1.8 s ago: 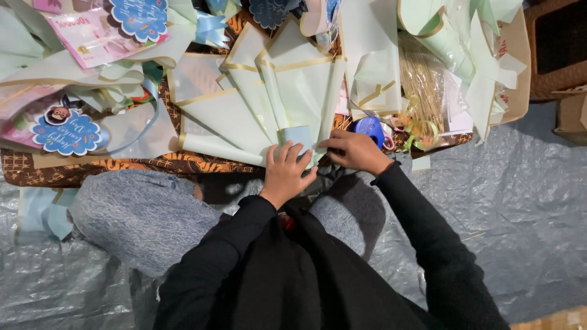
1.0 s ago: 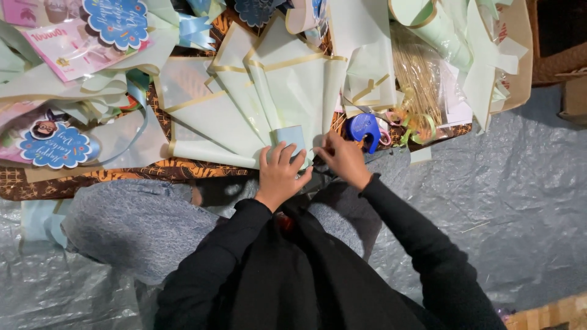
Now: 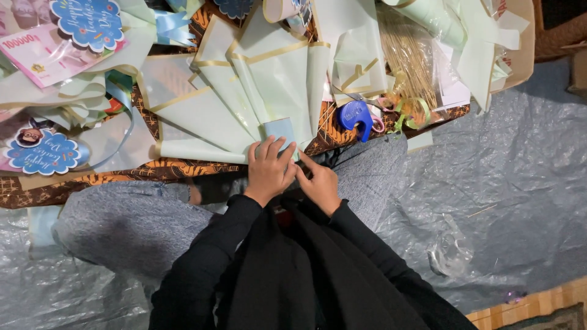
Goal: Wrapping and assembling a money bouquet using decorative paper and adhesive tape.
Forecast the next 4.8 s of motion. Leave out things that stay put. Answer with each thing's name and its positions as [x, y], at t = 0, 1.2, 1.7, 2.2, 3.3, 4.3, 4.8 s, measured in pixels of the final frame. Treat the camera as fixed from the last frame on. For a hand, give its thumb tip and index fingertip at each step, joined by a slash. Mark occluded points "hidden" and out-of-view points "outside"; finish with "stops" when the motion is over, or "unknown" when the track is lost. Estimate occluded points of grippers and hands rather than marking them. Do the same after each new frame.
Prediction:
left hand: [294, 159]/[295, 143] [298, 157]/[294, 144] [294, 149]/[292, 144] [294, 146]/[295, 149] [296, 145]/[292, 148] [299, 149]/[290, 150] [294, 150]/[293, 140]
right hand: [300, 166]/[300, 148] [299, 152]/[314, 164] [304, 153]/[308, 158] [323, 113]/[309, 113] [310, 128]/[316, 119] [300, 155]/[295, 158] [300, 154]/[300, 150]

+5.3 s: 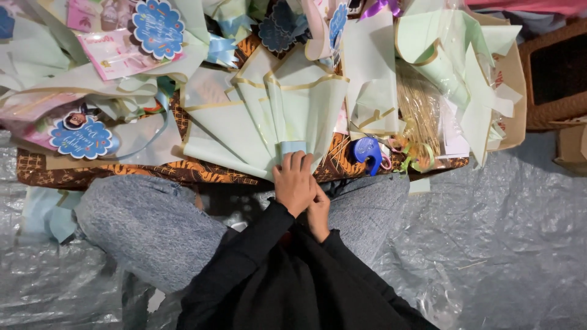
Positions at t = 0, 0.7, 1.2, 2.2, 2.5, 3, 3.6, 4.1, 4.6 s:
left hand: [309, 171]/[310, 156] [305, 206]/[296, 209] [261, 166]/[252, 166] [314, 177]/[310, 165] [311, 178]/[309, 168] [308, 177]/[305, 170] [292, 173]/[301, 169] [297, 164]/[302, 172] [297, 170]/[298, 170]
right hand: [302, 192]/[308, 179] [312, 183]/[315, 177] [314, 183]/[319, 175] [315, 187]/[320, 176] [327, 179]/[341, 168] [325, 163]/[329, 162] [307, 183]/[310, 180] [308, 190]/[313, 187] [304, 193]/[308, 190]

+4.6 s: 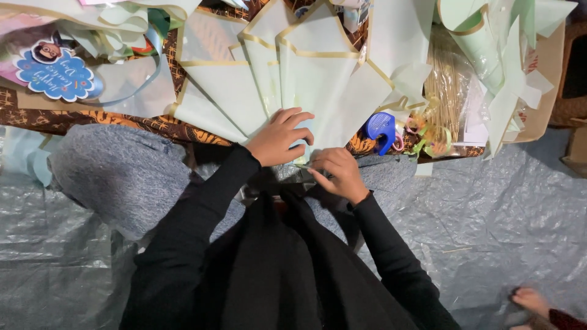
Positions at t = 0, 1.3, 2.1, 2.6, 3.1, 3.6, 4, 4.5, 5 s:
left hand: [303, 144]/[305, 143] [310, 152]/[306, 144] [301, 155]/[304, 142] [302, 154]/[309, 139] [300, 153]/[309, 139] [301, 151]/[312, 135] [302, 147]/[314, 128] [304, 149]/[313, 133] [305, 147]/[316, 144]
right hand: [308, 170]/[313, 167] [311, 156]/[315, 154] [328, 163]/[327, 155] [294, 185]/[314, 158] [316, 176]/[324, 161] [320, 155]/[315, 163] [322, 150]/[322, 152] [331, 150]/[328, 146] [326, 152]/[329, 147]

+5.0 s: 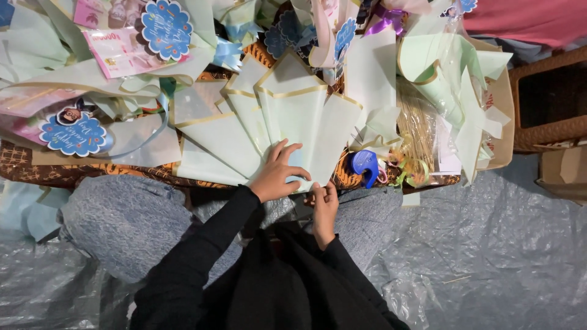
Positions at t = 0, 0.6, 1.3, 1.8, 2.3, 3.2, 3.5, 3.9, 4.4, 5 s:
left hand: [298, 181]/[308, 178] [300, 177]/[307, 169] [296, 153]/[302, 141] [286, 127]/[286, 113] [290, 122]/[289, 111] [273, 177]/[269, 185] [254, 168]/[253, 178] [199, 160]/[165, 158] [260, 184]/[290, 187] [243, 169]/[280, 162]
right hand: [317, 185]/[320, 180] [311, 193]/[316, 178] [316, 179]/[312, 170] [285, 160]/[287, 150] [284, 164]/[286, 153] [282, 163]/[284, 152] [282, 165]/[284, 154] [281, 160]/[285, 149] [283, 159]/[287, 147] [279, 154]/[284, 140]

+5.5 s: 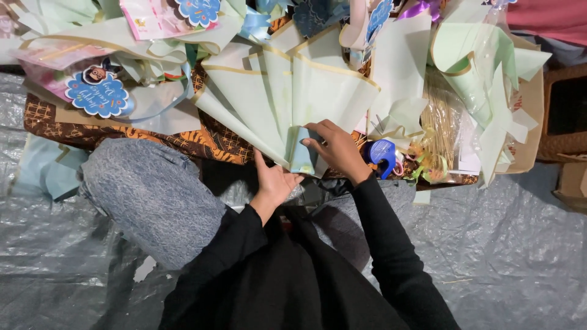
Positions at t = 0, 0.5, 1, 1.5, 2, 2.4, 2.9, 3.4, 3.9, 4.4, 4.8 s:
pale green gold-edged paper fan with blue base: [288, 95] [289, 99] [290, 101] stops
left hand: [251, 142]/[293, 147] [192, 138]/[215, 124] [317, 189]/[319, 172] [310, 176]/[319, 162] [305, 172]/[320, 162] [313, 181]/[318, 177] [294, 176]/[316, 162] [313, 180]/[324, 164] [318, 178]/[319, 169] [317, 175]/[321, 167] [316, 175]/[323, 159]
right hand: [302, 141]/[307, 126] [301, 143]/[305, 128] [304, 144]/[315, 120] [337, 173]/[338, 171] [317, 186]/[318, 180] [318, 186]/[321, 182] [319, 179]/[324, 174] [328, 172]/[321, 170] [320, 173]/[328, 171] [338, 185]/[333, 177] [306, 199]/[316, 175]

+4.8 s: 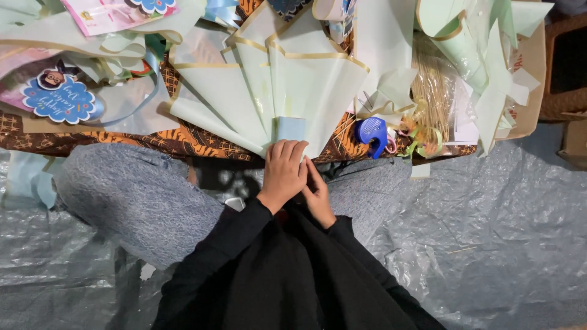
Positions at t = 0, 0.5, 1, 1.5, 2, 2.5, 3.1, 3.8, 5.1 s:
blue tape dispenser: [372, 133] [372, 133] [372, 133] [372, 133] [372, 133] [372, 133] [374, 135] [326, 132] [322, 129]
left hand: [303, 158]/[307, 141] [281, 148]/[294, 128] [279, 145]/[293, 128] [299, 153]/[302, 140] [302, 154]/[299, 141] [297, 153]/[300, 144] [298, 152]/[302, 138] [297, 152]/[307, 141] [302, 151]/[299, 144]
right hand: [297, 184]/[305, 158] [293, 173]/[307, 148] [298, 161]/[306, 148] [300, 166]/[306, 150] [314, 173]/[304, 151] [364, 166]/[366, 163] [375, 151]/[376, 148] [343, 134]/[342, 137] [339, 143]/[346, 141]

